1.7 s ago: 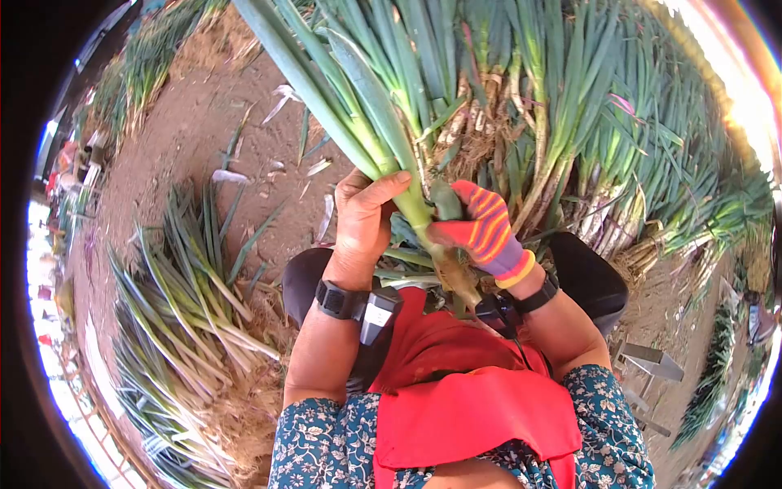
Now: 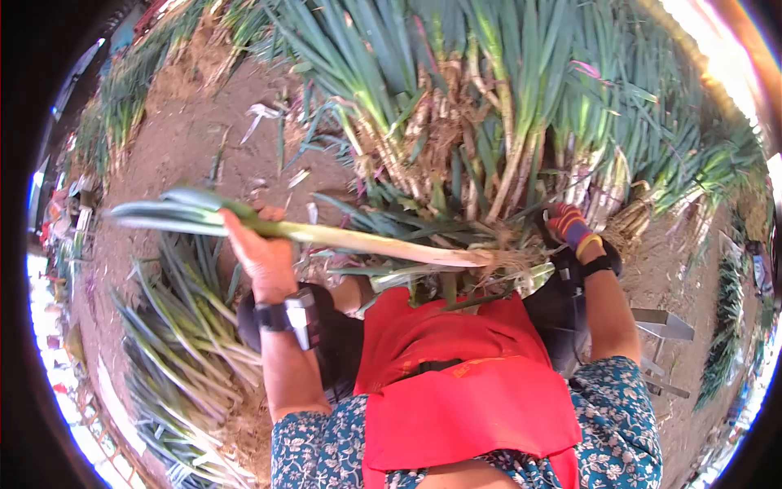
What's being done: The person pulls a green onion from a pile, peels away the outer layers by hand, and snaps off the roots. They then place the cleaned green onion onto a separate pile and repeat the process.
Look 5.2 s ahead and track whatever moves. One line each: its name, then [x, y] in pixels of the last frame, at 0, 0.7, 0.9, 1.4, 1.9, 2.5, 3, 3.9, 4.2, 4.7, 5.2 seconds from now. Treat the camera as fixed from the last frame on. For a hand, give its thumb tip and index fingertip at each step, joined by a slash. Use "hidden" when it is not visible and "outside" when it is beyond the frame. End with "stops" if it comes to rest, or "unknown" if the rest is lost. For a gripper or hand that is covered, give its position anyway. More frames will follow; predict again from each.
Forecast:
thick green onion: [283, 230] [298, 216] [305, 217] [303, 233] [265, 251] [287, 233] [220, 253] hidden hidden hidden hidden
slender green onion: [523, 128] [523, 128] [523, 128] [523, 128] [523, 128] [523, 128] [523, 128] [519, 134] [531, 120] [405, 123] [314, 200]
left hand: [224, 210]/[246, 202] [241, 196]/[288, 183] [249, 193]/[295, 186] [241, 215]/[273, 208] [191, 233]/[214, 221] [273, 189]/[274, 195] [209, 228]/[211, 239] [490, 224]/[556, 132] [680, 303]/[705, 180] [401, 170]/[398, 157] [377, 224]/[369, 200]
right hand: [544, 223]/[547, 214] [378, 250]/[382, 243] [383, 244]/[391, 240] [526, 224]/[531, 221] [449, 267]/[441, 241] [393, 304]/[382, 294] [495, 269]/[491, 253] [491, 183]/[495, 186] [502, 160]/[507, 166] [477, 240]/[491, 228] [413, 216]/[412, 202]

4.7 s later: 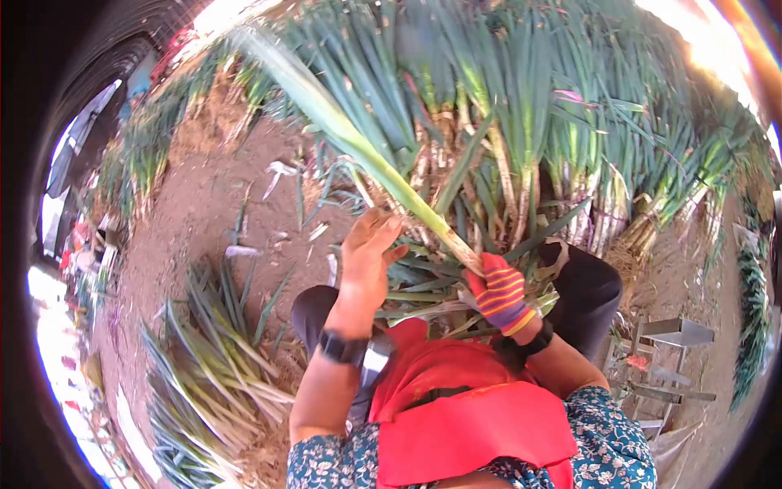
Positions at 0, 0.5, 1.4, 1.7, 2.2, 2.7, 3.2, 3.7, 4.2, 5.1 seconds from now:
slender green onion: [391, 181] [322, 250] [304, 258] [318, 232] [341, 241] [343, 289] [317, 305] [332, 303] [295, 296] [305, 304]
left hand: [388, 220]/[388, 210] [372, 265]/[365, 247] [333, 265]/[328, 252] [350, 244]/[347, 243] [385, 279]/[386, 271] [364, 274]/[365, 272] [357, 296]/[354, 286] [357, 303]/[353, 288] [280, 297]/[281, 287] [333, 298]/[334, 283]
right hand: [468, 275]/[480, 262] [405, 258]/[404, 246] [427, 311]/[425, 297] [427, 289]/[430, 275] [461, 262]/[464, 243] [403, 268]/[406, 248] [398, 260]/[409, 251] [436, 261]/[444, 254] [528, 235]/[532, 214] [393, 300]/[384, 294]

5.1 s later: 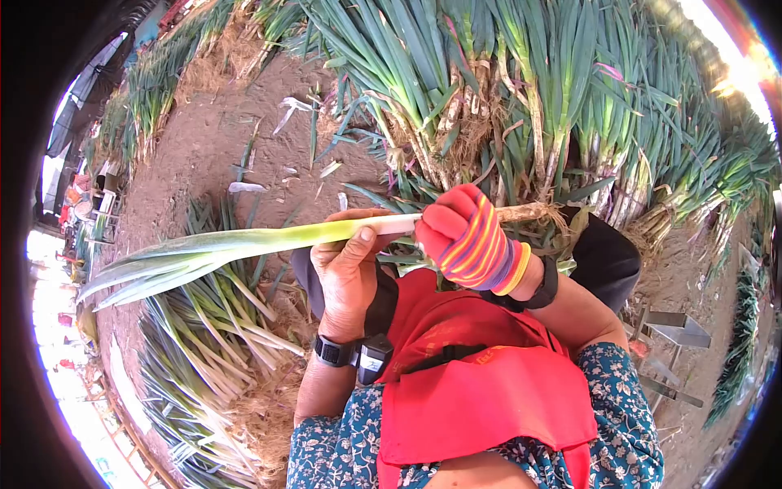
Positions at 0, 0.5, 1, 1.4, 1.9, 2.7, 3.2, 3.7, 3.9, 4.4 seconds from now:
slender green onion: [336, 230] [305, 221] [315, 242] [319, 247] [330, 249] [309, 243] [339, 242] stops
left hand: [366, 228]/[367, 211] [305, 220]/[309, 212] [338, 238]/[337, 222] [343, 245]/[341, 228] [349, 249]/[346, 231] [309, 239]/[314, 233] [346, 228]/[354, 228] [351, 227]/[360, 229] [359, 225]/[364, 227] [349, 224]/[357, 226]
right hand: [432, 237]/[426, 229] [506, 266]/[494, 251] [445, 227]/[436, 205] [487, 192]/[490, 183] [445, 245]/[436, 222] [554, 198]/[557, 176] [421, 236]/[406, 226] [427, 264]/[426, 258] [420, 243]/[410, 231] [455, 250]/[460, 248]

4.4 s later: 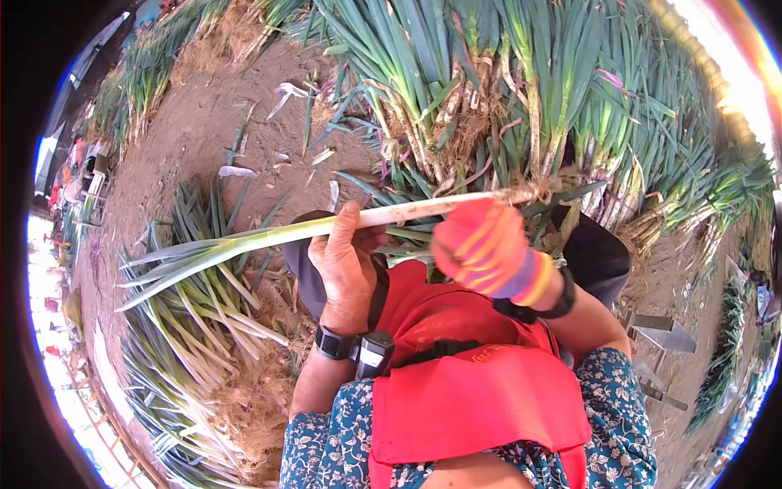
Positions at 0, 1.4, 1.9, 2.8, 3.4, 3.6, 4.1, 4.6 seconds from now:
slender green onion: [336, 224] [363, 218] [337, 239] [331, 227] [332, 244] [332, 243] [322, 243] [317, 259]
left hand: [348, 207]/[356, 210] [377, 202]/[375, 206] [372, 222]/[373, 223] [330, 225]/[330, 215] [349, 246]/[338, 229] [347, 254]/[335, 233] [328, 257]/[312, 235] [327, 280]/[309, 255]
right hand: [457, 238]/[462, 236] [465, 209]/[461, 182] [470, 155]/[477, 150] [582, 189]/[587, 179] [491, 196]/[498, 190] [575, 168]/[584, 165] [554, 196]/[564, 164] [558, 199]/[560, 185]

